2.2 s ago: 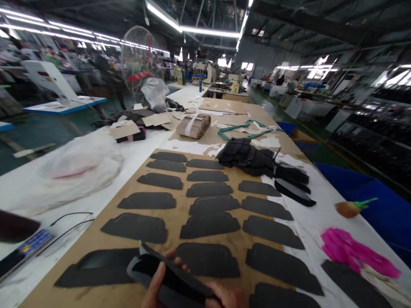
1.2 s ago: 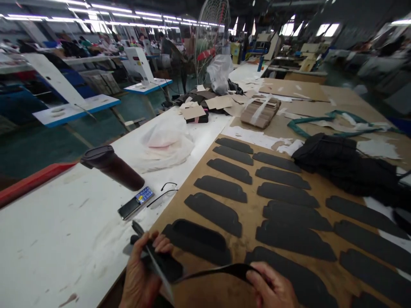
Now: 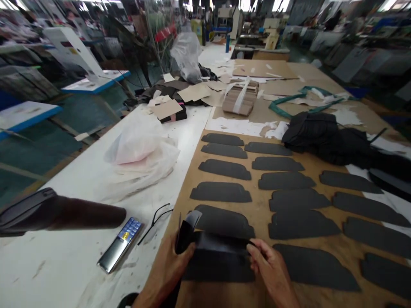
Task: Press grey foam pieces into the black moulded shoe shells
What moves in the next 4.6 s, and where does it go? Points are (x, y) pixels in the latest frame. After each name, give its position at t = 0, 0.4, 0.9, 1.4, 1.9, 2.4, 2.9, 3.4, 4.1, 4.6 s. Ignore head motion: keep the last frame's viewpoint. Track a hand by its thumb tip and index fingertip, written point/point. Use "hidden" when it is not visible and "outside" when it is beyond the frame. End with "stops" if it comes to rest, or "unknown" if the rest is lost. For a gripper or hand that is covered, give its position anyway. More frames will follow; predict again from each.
bunch of black strips: (181, 271) (187, 245) (200, 252) (201, 254) (202, 249) (199, 242) stops
glossy black curved strip: (222, 245) (222, 217) stops
right hand: (248, 245)/(245, 246) (248, 226)/(247, 231) (244, 222)/(243, 225) stops

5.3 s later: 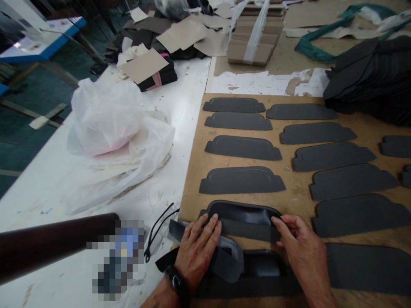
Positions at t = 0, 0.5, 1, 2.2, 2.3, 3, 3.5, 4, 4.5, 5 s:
glossy black curved strip: (244, 213) (241, 212) (241, 210) (244, 211) (241, 209) (239, 210) (235, 211) (237, 218) (233, 223) (240, 217)
left hand: (211, 241)/(221, 225) (204, 239)/(222, 224) (203, 238)/(221, 221) (201, 238)/(220, 222) (203, 238)/(220, 222) (200, 238)/(220, 222) (200, 239)/(219, 223) (208, 238)/(218, 224) stops
right hand: (274, 218)/(278, 222) (276, 217)/(277, 222) (276, 214)/(277, 218) (305, 219)/(301, 219) (312, 224)/(306, 223) (271, 252)/(260, 237) (244, 220)/(238, 210) (218, 209)/(212, 208) (214, 209)/(213, 209) (218, 206)/(211, 203)

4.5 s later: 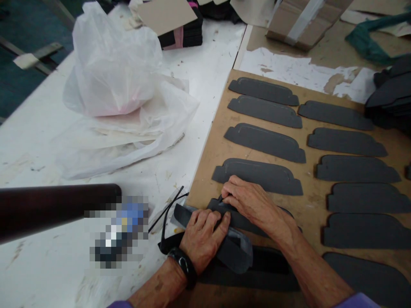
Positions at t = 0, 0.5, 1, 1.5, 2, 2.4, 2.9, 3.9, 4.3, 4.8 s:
bunch of black strips: (228, 246) (227, 246) (229, 242) (229, 242) (227, 242) (227, 242) (224, 241) (229, 241) (227, 240) (225, 283)
glossy black curved strip: (247, 218) (256, 213) (260, 208) (256, 206) (254, 205) (256, 208) (252, 205) (256, 206) (255, 205) (253, 207)
left hand: (219, 228)/(230, 216) (216, 226)/(231, 213) (208, 224)/(233, 212) (211, 224)/(233, 212) (209, 224)/(232, 212) (207, 227)/(232, 212) (206, 227)/(232, 212) (208, 224)/(237, 213) (209, 223)/(235, 212) (213, 270)/(229, 249)
right hand: (227, 200)/(226, 200) (233, 198)/(225, 193) (307, 232)/(303, 226) (291, 220)/(297, 223) (292, 220)/(296, 223) (291, 220)/(295, 224) (294, 220)/(295, 224) (279, 236)/(276, 219) (277, 235)/(274, 219) (265, 237)/(270, 218)

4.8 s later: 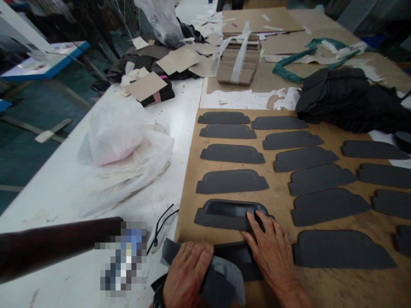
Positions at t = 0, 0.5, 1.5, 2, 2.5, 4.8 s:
bunch of black strips: (215, 275) (233, 237) (220, 227) (213, 229) (205, 219) (195, 216)
left hand: (205, 269)/(215, 247) (219, 229)/(231, 213) (210, 217)/(222, 204) (199, 224)/(213, 206) (186, 227)/(202, 207) (212, 225)/(210, 230)
right hand: (248, 232)/(248, 214) (257, 234)/(248, 214) (254, 222)/(239, 204) (268, 218)/(256, 208) (264, 210)/(256, 198) (250, 220)/(251, 214)

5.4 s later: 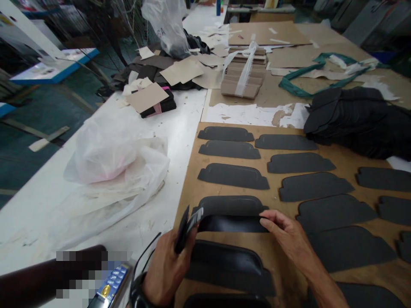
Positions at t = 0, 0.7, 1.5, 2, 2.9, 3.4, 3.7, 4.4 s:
bunch of black strips: (187, 228) (212, 244) (209, 240) (208, 241) (208, 238) (208, 238) (209, 238) (204, 225)
glossy black curved strip: (231, 224) (228, 205) (229, 204) (228, 204) (226, 203) (227, 203) stops
left hand: (194, 237)/(198, 237) (193, 244)/(213, 215) (192, 240)/(212, 213) (188, 242)/(211, 212) (187, 240)/(212, 211) (189, 238)/(211, 210) (189, 240)/(211, 210) (195, 218)/(205, 209)
right hand: (261, 221)/(259, 218) (252, 203)/(252, 203) (256, 202)/(256, 199) stops

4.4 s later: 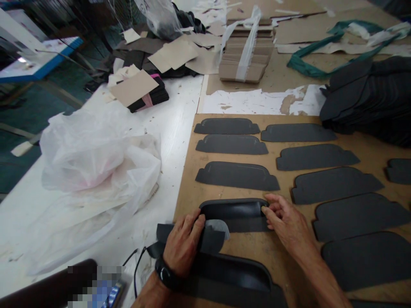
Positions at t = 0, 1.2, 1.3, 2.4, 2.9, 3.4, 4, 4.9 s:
bunch of black strips: (204, 237) (204, 233) (204, 233) (188, 244) (204, 252) (202, 230) (160, 240) (145, 253)
glossy black curved strip: (233, 210) (232, 207) (232, 207) (229, 208) (233, 208) (232, 205) (233, 208) (232, 230)
flat grey foam piece: (236, 224) (236, 220) (236, 221) (232, 222) (232, 222) (236, 220) (237, 221) (232, 247)
left hand: (193, 228)/(204, 217) (190, 225)/(206, 211) (189, 225)/(206, 211) (180, 240)/(196, 220) (191, 243)/(207, 223) (193, 224)/(211, 206) (183, 234)/(206, 215) (182, 237)/(197, 223)
right hand: (264, 207)/(264, 198) (265, 207)/(265, 197) (265, 206)/(265, 198) (274, 236)/(255, 214) (273, 237)/(254, 213) (280, 232)/(257, 210) (294, 213)/(275, 206) (301, 244)/(283, 228)

